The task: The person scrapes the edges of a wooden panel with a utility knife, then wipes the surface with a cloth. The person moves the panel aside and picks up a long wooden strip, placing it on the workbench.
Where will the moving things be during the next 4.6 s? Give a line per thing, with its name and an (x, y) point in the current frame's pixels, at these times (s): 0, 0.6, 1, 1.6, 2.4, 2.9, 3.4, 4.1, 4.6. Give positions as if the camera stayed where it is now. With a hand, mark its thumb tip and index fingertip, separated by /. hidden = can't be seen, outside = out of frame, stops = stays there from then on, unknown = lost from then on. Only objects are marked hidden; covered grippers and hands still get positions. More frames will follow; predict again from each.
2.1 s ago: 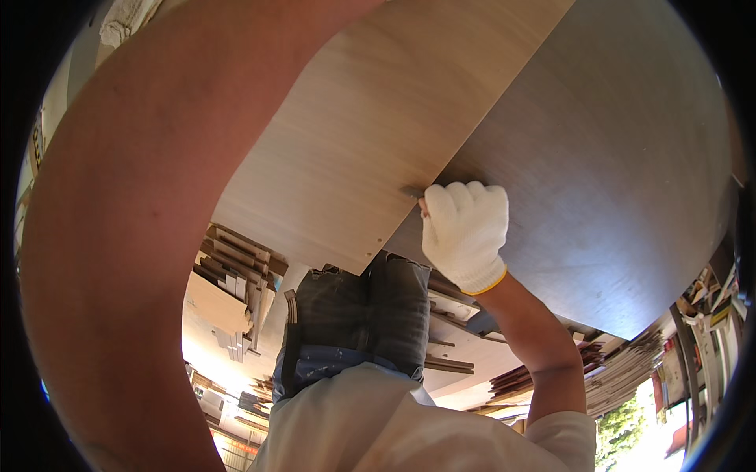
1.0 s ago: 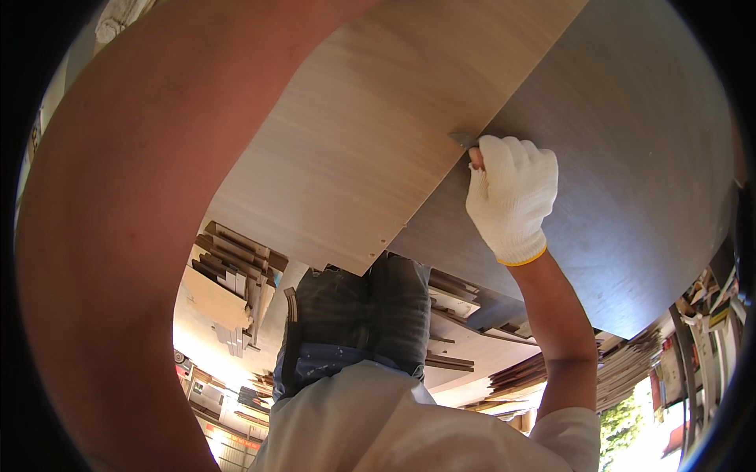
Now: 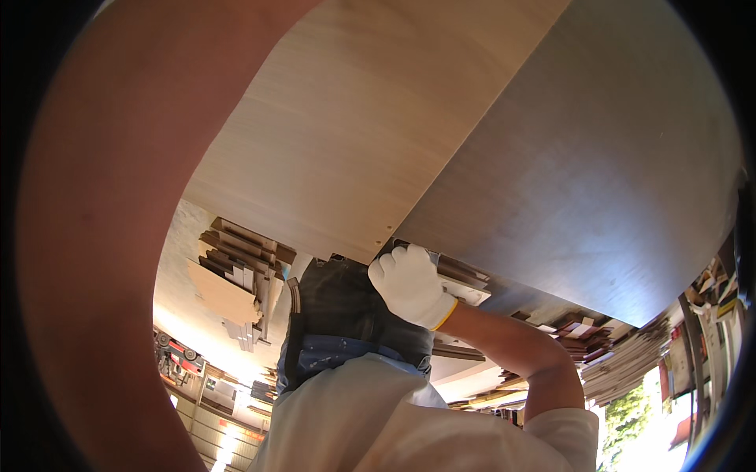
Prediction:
small utility knife: (378, 267) (397, 281) (589, 132) (549, 36) (557, 35) hidden hidden hidden hidden
left hand: outside outside (407, 196)/(437, 152) (400, 219)/(433, 179) unknown
right hand: (383, 283)/(386, 279) (411, 285)/(400, 278) (579, 138)/(580, 122) (541, 41)/(534, 23) (558, 44)/(554, 24) unknown

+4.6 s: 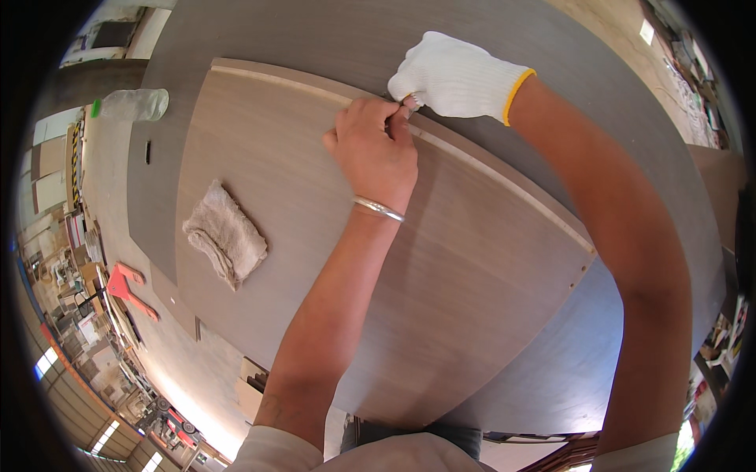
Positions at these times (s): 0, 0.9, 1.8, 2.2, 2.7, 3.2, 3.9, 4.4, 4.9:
small utility knife: (405, 106) (487, 145) (392, 104) (408, 105) (415, 112) (422, 118) (410, 115) (400, 110) (425, 121)
left hand: (400, 111)/(401, 116) (486, 149)/(482, 159) (389, 109)/(387, 113) (399, 112)/(399, 117) (410, 115)/(405, 121) (419, 121)/(414, 125) (408, 121)/(406, 126) (397, 111)/(391, 115) (423, 122)/(416, 127)
right hand: (425, 90)/(422, 97) (496, 133)/(502, 140) (403, 94)/(409, 93) (416, 91)/(420, 92) (429, 95)/(432, 103) (437, 102)/(443, 106) (427, 100)/(431, 104) (418, 98)/(424, 101) (443, 104)/(444, 109)

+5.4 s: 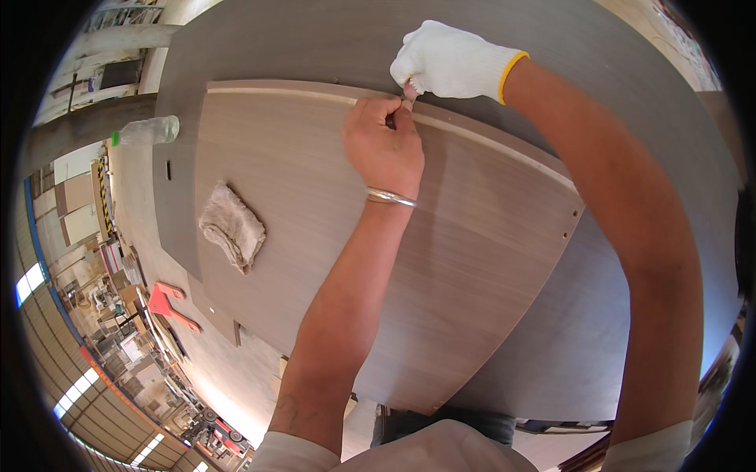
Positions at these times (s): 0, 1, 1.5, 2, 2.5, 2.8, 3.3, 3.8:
small utility knife: (408, 100) (457, 115) (487, 126) (515, 142) (444, 116) (490, 129) (499, 133) (515, 139)
left hand: (401, 102)/(397, 108) (452, 119)/(452, 126) (481, 130)/(480, 135) (509, 146)/(508, 150) (444, 121)/(437, 125) (481, 133)/(479, 135) (495, 139)/(494, 143) (512, 142)/(510, 150)
right hand: (417, 82)/(420, 84) (469, 95)/(474, 102) (499, 108)/(503, 113) (524, 120)/(525, 126) (456, 103)/(461, 104) (495, 110)/(500, 115) (513, 115)/(517, 121) (526, 119)/(531, 126)

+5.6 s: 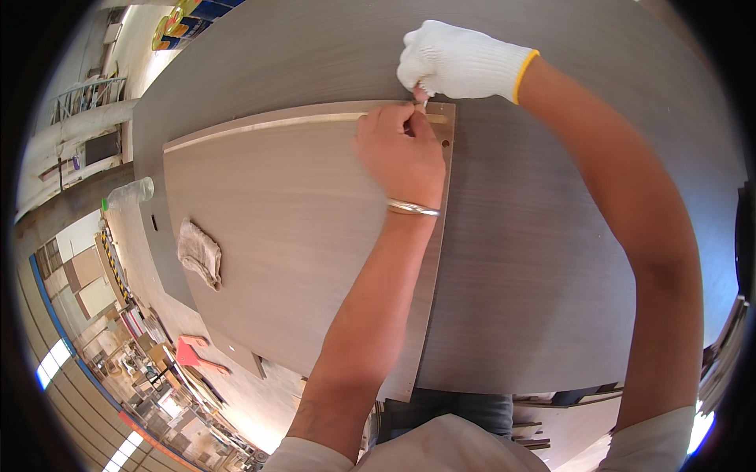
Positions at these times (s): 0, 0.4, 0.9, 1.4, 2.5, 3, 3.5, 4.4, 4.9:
small utility knife: (421, 103) (436, 104) (423, 102) (375, 106) (385, 102) (402, 102) (433, 101) (492, 92) (566, 120)
left hand: (418, 106)/(415, 116) (429, 109)/(427, 114) (416, 107)/(415, 115) (377, 113)/(376, 117) (382, 106)/(380, 111) (395, 106)/(393, 115) (424, 113)/(424, 116) (438, 111)/(436, 101) (468, 153)/(442, 108)
right hand: (432, 82)/(435, 89) (443, 83)/(447, 88) (433, 82)/(438, 88) (395, 83)/(397, 92) (398, 82)/(403, 90) (410, 81)/(414, 88) (437, 80)/(440, 88) (491, 80)/(495, 82) (581, 132)/(577, 123)

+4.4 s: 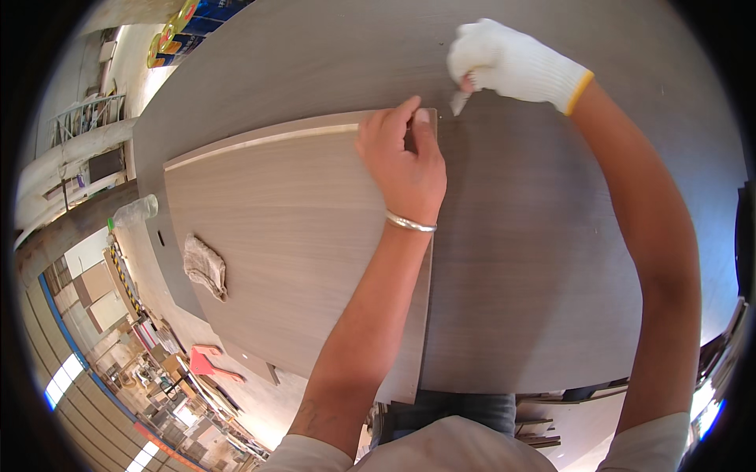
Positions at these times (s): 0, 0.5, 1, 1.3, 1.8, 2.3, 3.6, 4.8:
small utility knife: (462, 97) (568, 118) (580, 157) (582, 175) (559, 235) (571, 255) (559, 271) (559, 271)
beige cloth rag: (206, 267) (206, 267) (206, 267) (206, 267) (206, 267) (206, 267) (245, 334) (174, 230)
clear plastic bottle with green cap: (135, 212) (135, 212) (135, 212) (135, 212) (135, 212) (135, 212) (135, 212) (115, 221)
left hand: (421, 116)/(418, 106) (456, 157)/(426, 112) (332, 129)/(314, 103) (245, 145)/(232, 128) (223, 151)/(218, 134) (239, 159)/(233, 136) (229, 320)/(241, 309) (130, 213)/(129, 206)
right hand: (473, 80)/(478, 82) (572, 125)/(568, 116) (578, 161)/(576, 143) (574, 188)/(576, 172) (552, 247)/(558, 231) (560, 262)/(569, 246) (262, 336)/(266, 315) (182, 235)/(197, 212)

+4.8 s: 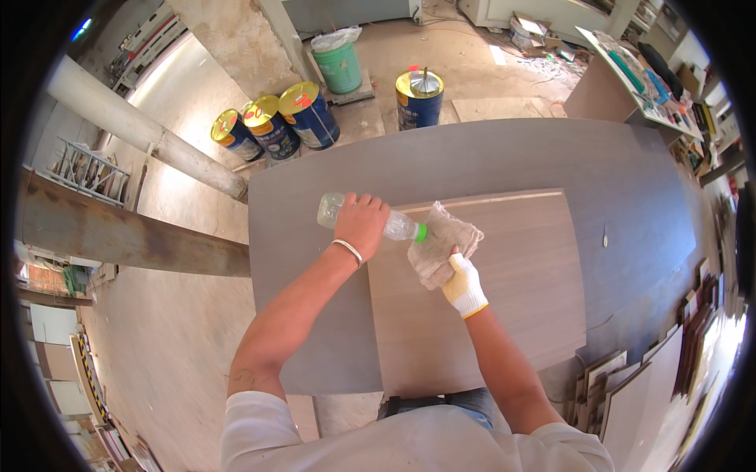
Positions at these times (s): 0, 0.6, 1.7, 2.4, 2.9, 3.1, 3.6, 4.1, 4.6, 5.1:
beige cloth rag: (444, 244) (422, 239) (484, 208) (493, 203) (559, 189) (521, 200) (556, 196) (562, 191) (569, 200) (523, 197)
clear plastic bottle with green cap: (370, 219) (356, 241) (317, 255) stops
left hand: (371, 225)/(378, 217) (356, 248)/(356, 230) (449, 304)/(439, 281) (448, 302)/(439, 278) unknown
right hand: (453, 248)/(443, 241) (431, 239)/(413, 233) (481, 213)/(480, 212) (501, 203)/(497, 201) (556, 191)/(552, 187) (518, 207)/(517, 203) (546, 204)/(551, 198) (554, 194)/(557, 191) (560, 208)/(565, 199) (517, 198)/(516, 196)

